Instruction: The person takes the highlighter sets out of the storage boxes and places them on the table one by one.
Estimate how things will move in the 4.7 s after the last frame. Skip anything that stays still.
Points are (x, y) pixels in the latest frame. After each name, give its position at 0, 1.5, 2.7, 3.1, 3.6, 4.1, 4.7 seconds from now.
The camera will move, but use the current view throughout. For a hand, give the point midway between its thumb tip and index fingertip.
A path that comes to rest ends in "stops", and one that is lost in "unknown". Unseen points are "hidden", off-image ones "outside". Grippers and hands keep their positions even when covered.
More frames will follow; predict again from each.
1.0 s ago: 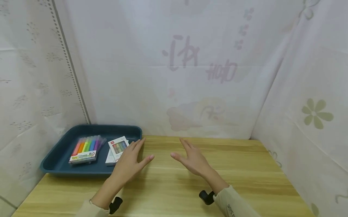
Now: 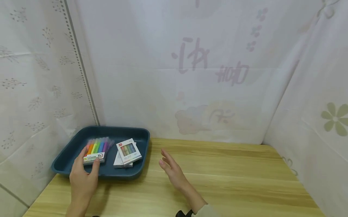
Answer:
dark blue plastic tray: (104, 151) (104, 151) (104, 151) (108, 152) (112, 153) (115, 153) (119, 152)
left hand: (97, 153) (62, 166) (65, 163) (68, 164) (68, 164) (71, 164) (76, 164)
right hand: (167, 156) (149, 158) (147, 160) (151, 161) (156, 162) (160, 163) (165, 163)

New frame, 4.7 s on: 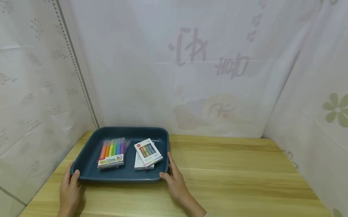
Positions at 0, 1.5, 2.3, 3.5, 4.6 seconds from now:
dark blue plastic tray: (125, 154) (124, 154) (125, 154) (135, 154) (134, 153)
left hand: (78, 166) (81, 165) (83, 165) (95, 164) (97, 164)
right hand: (170, 162) (171, 162) (171, 162) (182, 163) (183, 163)

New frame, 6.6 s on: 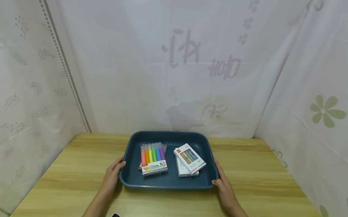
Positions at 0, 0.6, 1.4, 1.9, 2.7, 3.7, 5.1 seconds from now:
right hand: (220, 169) (218, 166) (210, 152) (201, 145) (191, 146) (193, 151) (195, 143)

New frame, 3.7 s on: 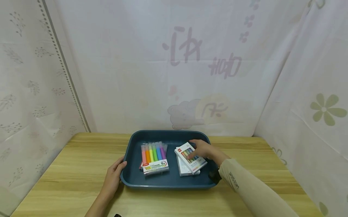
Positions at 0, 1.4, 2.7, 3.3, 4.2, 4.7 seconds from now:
white box of pastel highlighters: (191, 157) (193, 152) (205, 150) (216, 148) (226, 149) (224, 151)
right hand: (194, 150) (196, 142) (211, 139) (224, 138) (236, 138) (234, 141)

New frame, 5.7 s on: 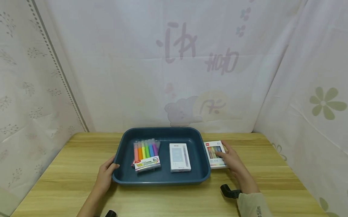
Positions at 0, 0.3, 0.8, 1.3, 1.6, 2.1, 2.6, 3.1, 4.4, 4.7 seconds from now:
white box of pastel highlighters: (216, 154) (215, 155) (211, 157) stops
right hand: (226, 146) (224, 147) (219, 150) (218, 150) (218, 149) (218, 151) stops

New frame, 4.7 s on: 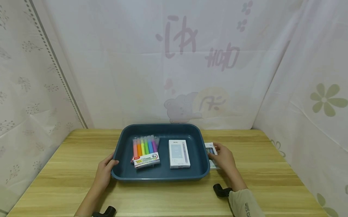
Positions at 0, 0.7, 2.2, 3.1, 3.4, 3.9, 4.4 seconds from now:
right hand: (218, 150) (218, 148) (214, 142) (201, 143) (193, 143) (185, 140) (180, 138)

